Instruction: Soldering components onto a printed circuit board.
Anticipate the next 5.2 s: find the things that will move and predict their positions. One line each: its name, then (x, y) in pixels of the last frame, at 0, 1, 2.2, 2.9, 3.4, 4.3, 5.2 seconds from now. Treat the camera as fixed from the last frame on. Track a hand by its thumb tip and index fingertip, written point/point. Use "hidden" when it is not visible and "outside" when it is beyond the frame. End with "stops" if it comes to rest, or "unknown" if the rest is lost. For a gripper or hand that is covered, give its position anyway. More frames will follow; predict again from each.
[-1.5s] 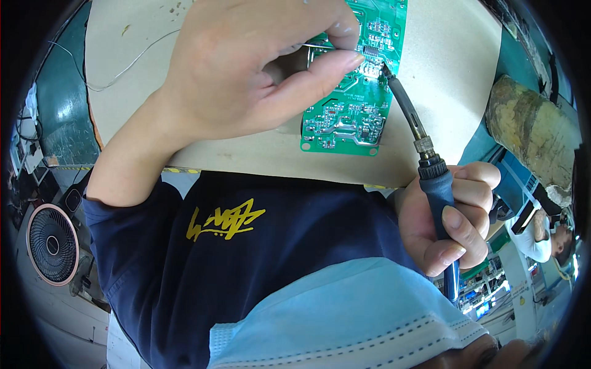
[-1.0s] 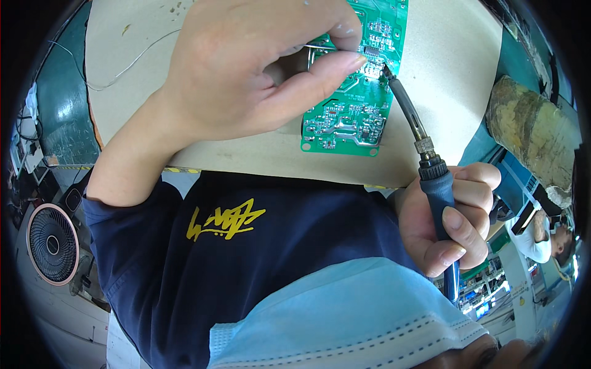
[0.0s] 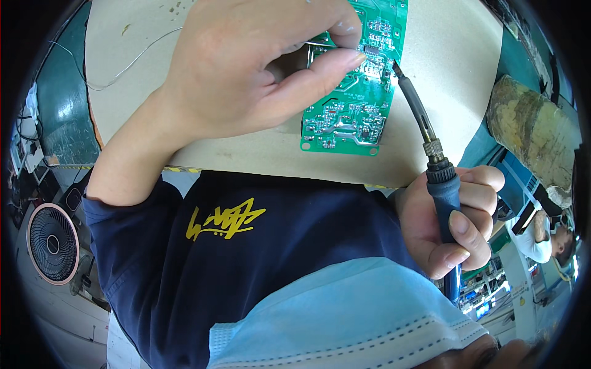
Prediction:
blue-handled soldering iron: (441, 177) (430, 174) (504, 108) (515, 147) (507, 146) (500, 132) (490, 106)
green circuit board: (358, 76) (358, 76) (358, 76) (390, 66) hidden hidden hidden
thin silver solder wire: (139, 56) (127, 61) (80, 123) (99, 60) stops
left hand: (340, 56)/(342, 46) (345, 55)/(344, 45) (217, 10)/(233, 2) (356, 86)/outside unknown
right hand: (449, 277)/(455, 223) (438, 261)/(442, 220) (492, 208)/(514, 123) (486, 219)/(510, 160) (482, 208)/(501, 158) (485, 201)/(496, 148) (484, 155)/(490, 116)

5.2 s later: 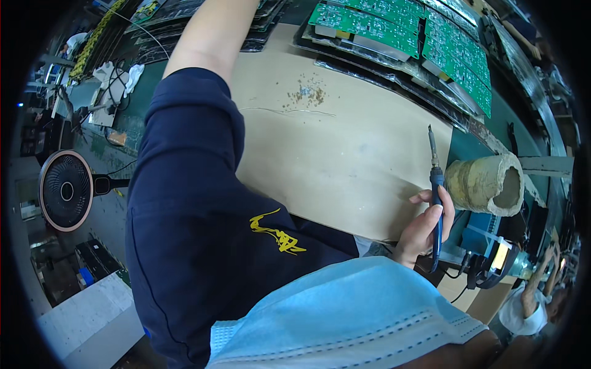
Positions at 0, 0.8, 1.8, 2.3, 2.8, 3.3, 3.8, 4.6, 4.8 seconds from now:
blue-handled soldering iron: (437, 177) (486, 224) (395, 142) (370, 119) (350, 124) (350, 124) (347, 123) (351, 122) (363, 127)
green circuit board: hidden (288, 109) (363, 170) (362, 172) stops
thin silver solder wire: (251, 108) (251, 108) (217, 118) (220, 93) (210, 96) (210, 96) (211, 96) (214, 97) (213, 114)
left hand: outside (252, 105)/(286, 114) (322, 112)/(322, 104) (307, 82)/(302, 82) (307, 90)/(304, 89) (304, 90)/(303, 88) (308, 88)/(305, 88) (303, 78)/(301, 79) (308, 74)/(310, 70)
right hand: (437, 207)/(439, 185) (464, 243)/(485, 231) (398, 179)/(406, 149) (385, 138)/(389, 121) (353, 146)/(361, 128) (354, 143)/(361, 127) (350, 145)/(356, 128) (357, 144)/(364, 127) (372, 151)/(379, 132)

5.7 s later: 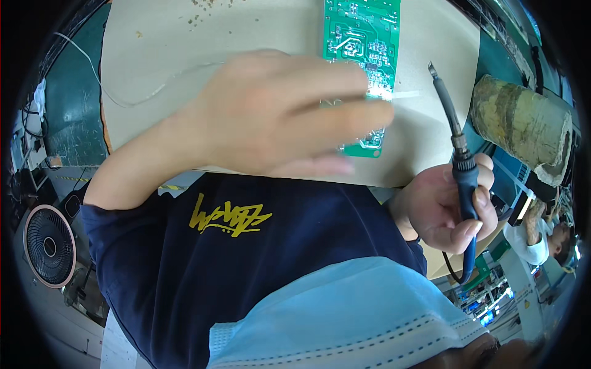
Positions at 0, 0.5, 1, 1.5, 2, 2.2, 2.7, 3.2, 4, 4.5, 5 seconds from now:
blue-handled soldering iron: (464, 170) (427, 174) (424, 173) (423, 172) (424, 171) (424, 170) (435, 175) (425, 175) (461, 156) (452, 103) (496, 143)
green circuit board: (360, 66) (360, 66) (360, 66) (360, 66) (360, 66) (360, 66) (360, 66) (360, 66) (360, 66) (351, 64) (378, 17)
thin silver solder wire: (159, 89) (171, 62) (172, 58) (173, 58) (173, 57) (173, 56) (175, 56) (172, 56) (167, 65) (133, 94) (133, 94)
left hand: (335, 150)/(375, 105) (342, 79)/(368, 53) (337, 71)/(359, 54) (335, 73)/(357, 62) (336, 72)/(356, 61) (334, 73)/(354, 62) (336, 73)/(354, 64) (334, 72)/(350, 63) (308, 52)/(339, 48) (319, 77)/(289, 42) (317, 54)/outside
right hand: (468, 237)/(481, 196) (432, 239)/(437, 203) (431, 237)/(436, 201) (430, 235)/(433, 201) unknown

